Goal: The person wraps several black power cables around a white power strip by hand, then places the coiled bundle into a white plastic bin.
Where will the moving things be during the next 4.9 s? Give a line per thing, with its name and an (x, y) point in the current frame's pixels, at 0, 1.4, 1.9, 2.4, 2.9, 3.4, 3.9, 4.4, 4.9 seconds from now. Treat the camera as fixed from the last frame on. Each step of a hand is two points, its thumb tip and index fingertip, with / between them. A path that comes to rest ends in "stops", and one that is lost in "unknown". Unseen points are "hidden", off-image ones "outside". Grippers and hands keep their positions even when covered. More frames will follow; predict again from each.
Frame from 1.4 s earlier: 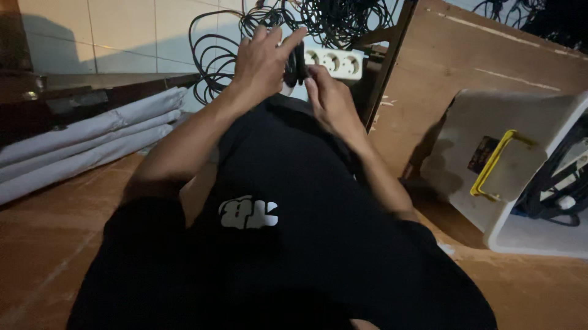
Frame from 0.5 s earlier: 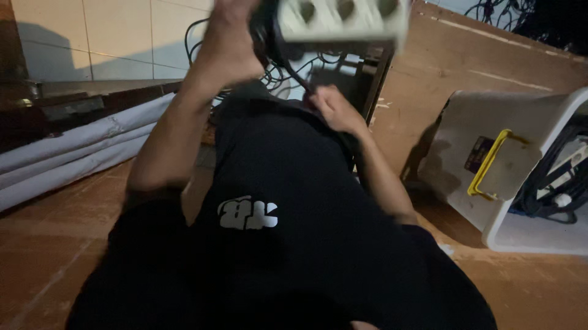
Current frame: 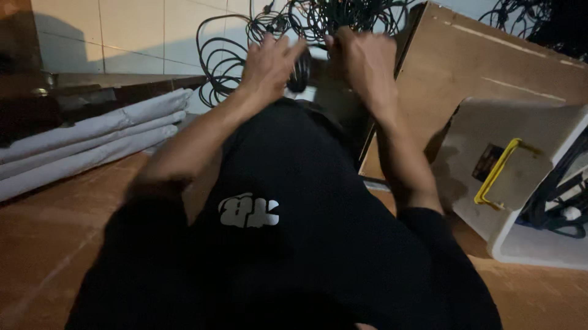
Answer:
white power strip with black cable: (301, 70) (285, 3) (321, 96) (325, 22) (305, 113) (304, 33) (304, 125) (296, 38) (316, 111)
left hand: (274, 67)/(303, 39) (263, 21)/outside (293, 101)/(317, 67) (283, 43)/outside (275, 115)/(303, 84) (278, 64)/(278, 19) (269, 120)/(299, 95) (263, 60)/(273, 18) (292, 103)/(321, 74)
right hand: (324, 44)/(340, 46) (308, 100)/(303, 112) (328, 73)/(344, 55) (340, 78)/(338, 90) (316, 83)/(335, 80) (322, 96)/(323, 107) (328, 80)/(343, 79) (316, 92)/(311, 94) (320, 86)/(322, 75)

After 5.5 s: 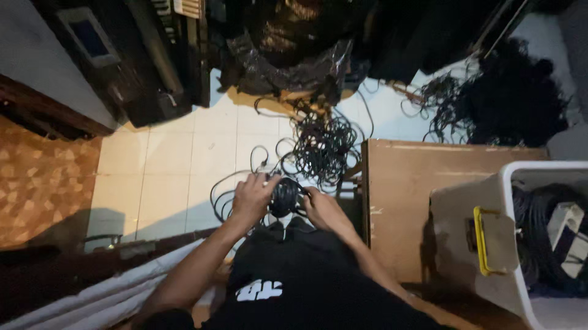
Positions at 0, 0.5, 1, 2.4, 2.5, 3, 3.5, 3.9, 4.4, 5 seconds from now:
white power strip with black cable: (286, 196) (285, 179) (271, 148) (289, 167) (298, 190) (277, 183) (274, 155) (254, 133) (279, 193) (296, 216)
left hand: (262, 193)/(277, 174) (275, 205)/(277, 173) (255, 171)/(248, 142) (287, 188)/(272, 161) (289, 214)/(286, 178) (253, 192)/(262, 165) (259, 173)/(247, 140) (243, 156)/(228, 127) (256, 197)/(263, 173) (273, 222)/(274, 195)
right hand: (304, 196)/(304, 192) (297, 213)/(298, 217) (294, 193)/(293, 201) (293, 225)/(291, 226) (299, 215)/(299, 214) (297, 197)/(303, 189) (342, 212)/(290, 197) (299, 208)/(297, 221) (293, 182)/(301, 185) (297, 203)/(305, 201)

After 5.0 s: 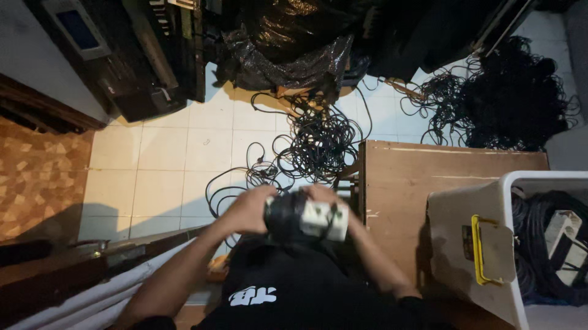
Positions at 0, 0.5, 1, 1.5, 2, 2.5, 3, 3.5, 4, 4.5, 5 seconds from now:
white power strip with black cable: (296, 217) (255, 155) (295, 231) (292, 240) (280, 208) (281, 215) (264, 155) (293, 245) (267, 170) (304, 233) (272, 155)
left hand: (273, 223)/(275, 196) (247, 176)/(234, 161) (281, 247)/(293, 216) (265, 246)/(276, 223) (277, 225)/(274, 200) (251, 221)/(259, 199) (258, 177)/(244, 163) (266, 245)/(275, 224) (243, 183)/(238, 165) (274, 231)/(279, 214) (265, 180)/(263, 176)
right hand: (297, 204)/(305, 202) (294, 224)/(297, 235) (301, 202)/(307, 208) (319, 166)/(307, 165) (294, 219)/(285, 211) (302, 176)/(315, 183) (289, 220)/(285, 228) (297, 190)/(294, 189) (297, 201)/(295, 205) (306, 181)/(315, 183) (297, 217)/(295, 229)

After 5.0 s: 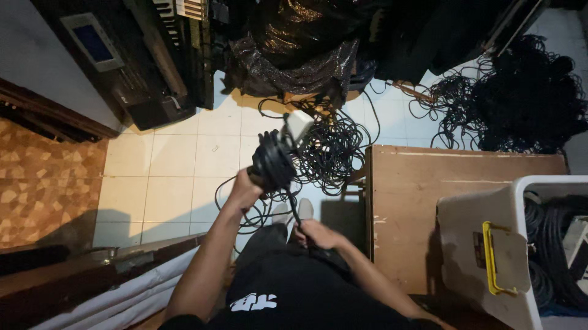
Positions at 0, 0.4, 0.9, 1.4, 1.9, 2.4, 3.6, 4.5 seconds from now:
white power strip with black cable: (277, 158) (294, 224) (290, 165) (268, 185) (276, 194) (259, 172) (267, 165) (287, 175)
left hand: (270, 184)/(269, 179) (264, 227)/(267, 210) (281, 193)/(281, 183) (248, 197)/(243, 180) (258, 210)/(268, 202) (249, 190)/(240, 183) (266, 186)/(260, 175) (275, 191)/(258, 173)
right hand: (302, 220)/(301, 232) (314, 173)/(323, 180) (294, 218)/(293, 226) (298, 184)/(309, 185) (300, 202)/(308, 203) (299, 211)/(303, 220) (297, 209)/(299, 216) (313, 199)/(315, 199)

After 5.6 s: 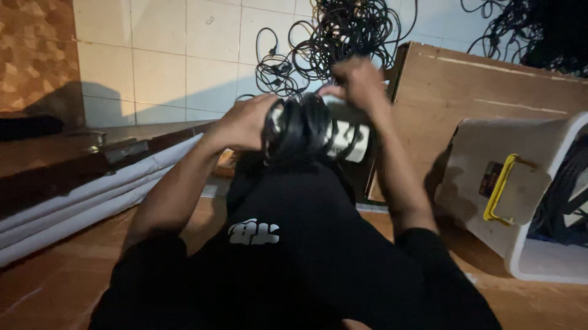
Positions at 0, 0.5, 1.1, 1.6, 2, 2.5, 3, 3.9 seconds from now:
white power strip with black cable: (306, 131) (271, 46) (284, 98) (294, 103) (294, 105) (283, 89) (275, 97) (286, 90)
left hand: (282, 134)/(279, 109) (271, 74)/(252, 61) (258, 105)/(254, 91) (282, 115)/(285, 96) (260, 108)/(265, 91) (271, 102)/(276, 91) (251, 108)/(247, 93) (260, 98)/(258, 82)
right hand: (327, 91)/(336, 81) (297, 144)/(295, 150) (319, 99)/(321, 92) (308, 121)/(310, 126) (318, 70)/(331, 80) (308, 134)/(310, 134) (323, 116)/(329, 120) (322, 107)/(331, 118)

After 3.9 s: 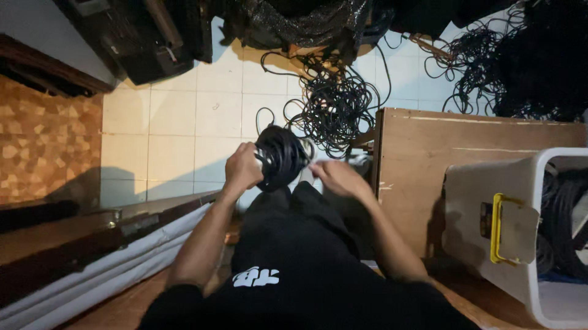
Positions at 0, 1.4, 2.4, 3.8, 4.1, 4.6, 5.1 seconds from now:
white power strip with black cable: (280, 157) (305, 203) (290, 205) (435, 194) outside outside outside
left hand: (258, 165)/(255, 153) (278, 207)/(283, 192) (283, 216)/(269, 200) (398, 195)/(408, 159) (531, 234)/(586, 181) outside outside
right hand: (312, 168)/(321, 177) (323, 193)/(323, 182) (311, 208)/(308, 191) (450, 221)/(459, 204) outside outside outside

